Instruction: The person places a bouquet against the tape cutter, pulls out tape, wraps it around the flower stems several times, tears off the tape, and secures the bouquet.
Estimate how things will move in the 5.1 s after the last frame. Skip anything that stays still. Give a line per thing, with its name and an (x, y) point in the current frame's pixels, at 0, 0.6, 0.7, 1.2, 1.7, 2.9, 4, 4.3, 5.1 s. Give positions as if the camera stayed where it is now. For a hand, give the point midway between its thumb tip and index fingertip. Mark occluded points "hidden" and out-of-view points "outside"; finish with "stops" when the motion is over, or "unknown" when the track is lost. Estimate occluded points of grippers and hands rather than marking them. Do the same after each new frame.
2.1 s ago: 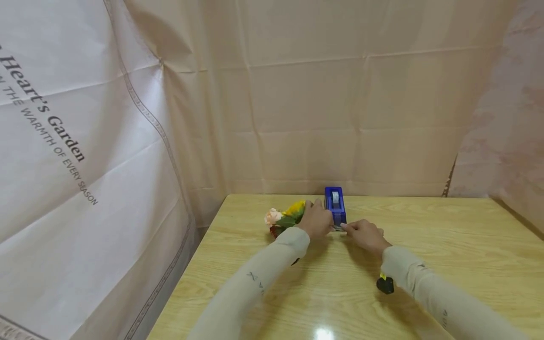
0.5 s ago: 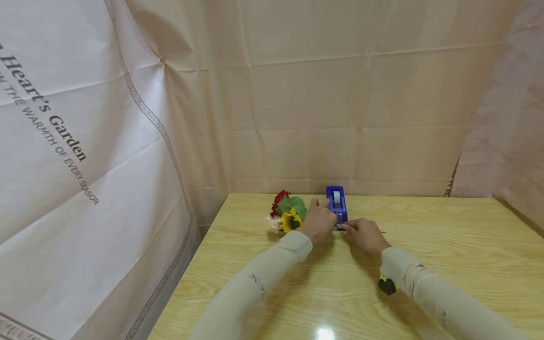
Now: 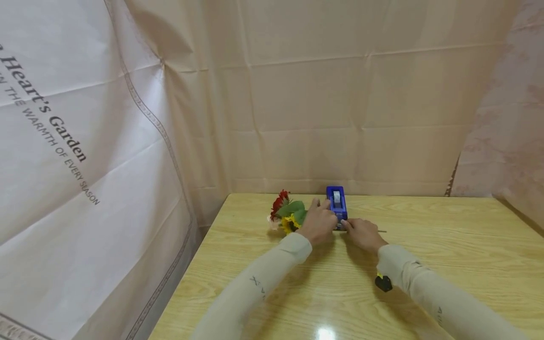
left hand: (331, 227) (333, 226) (333, 226) (335, 224) (334, 223) (334, 223) (336, 226) (338, 227) (334, 239)

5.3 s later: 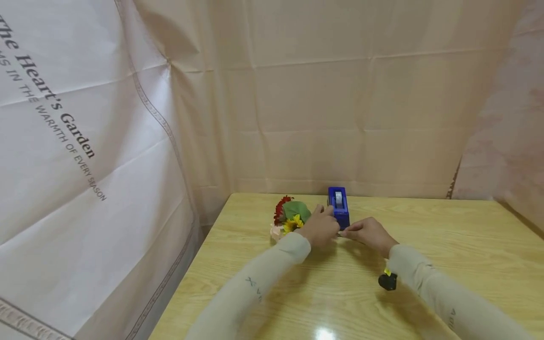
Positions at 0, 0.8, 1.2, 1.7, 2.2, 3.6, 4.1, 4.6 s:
bouquet of artificial flowers: (295, 217) (303, 215) (305, 213) (303, 215) (308, 207) (351, 190) (362, 193) (368, 193)
left hand: (337, 238) (338, 233) (342, 235) (340, 234) (341, 231) (331, 224) (336, 214) (335, 217)
right hand: (342, 234) (343, 237) (345, 241) (345, 241) (344, 235) (373, 220) (384, 226) (390, 226)

